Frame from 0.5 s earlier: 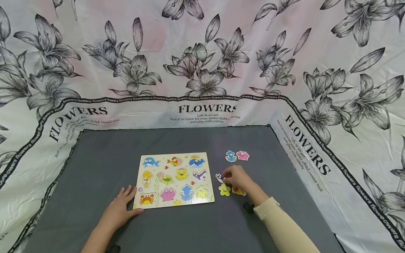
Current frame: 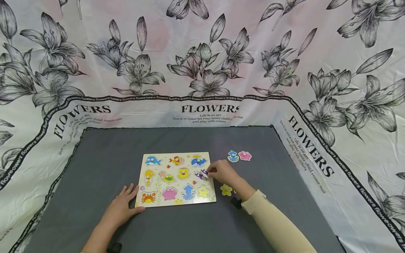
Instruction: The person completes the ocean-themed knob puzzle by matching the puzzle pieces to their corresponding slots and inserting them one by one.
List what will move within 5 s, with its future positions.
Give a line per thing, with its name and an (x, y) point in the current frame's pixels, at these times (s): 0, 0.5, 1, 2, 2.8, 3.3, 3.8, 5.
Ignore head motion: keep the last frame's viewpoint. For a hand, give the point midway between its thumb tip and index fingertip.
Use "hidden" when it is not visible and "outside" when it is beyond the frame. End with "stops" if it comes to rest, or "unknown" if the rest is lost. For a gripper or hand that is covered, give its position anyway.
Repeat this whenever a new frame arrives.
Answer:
orange crab puzzle piece: (240, 190) (240, 190) (240, 190) (240, 184) (148, 200) stops
right hand: (210, 174) (204, 176) (218, 165) (239, 183) (153, 198) (150, 198) (190, 164) (241, 152)

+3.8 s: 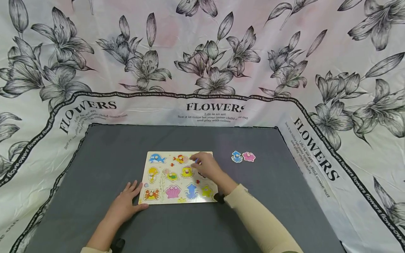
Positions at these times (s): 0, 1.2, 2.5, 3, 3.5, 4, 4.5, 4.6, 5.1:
pink octopus puzzle piece: (249, 157) (243, 153) (172, 191) stops
blue squid puzzle piece: (237, 157) (237, 157) (237, 157) (236, 157) (235, 157) (203, 183) (190, 192) stops
right hand: (194, 162) (245, 152) (176, 184) (231, 155) (239, 154) (207, 179) (193, 189) (193, 188) (227, 185)

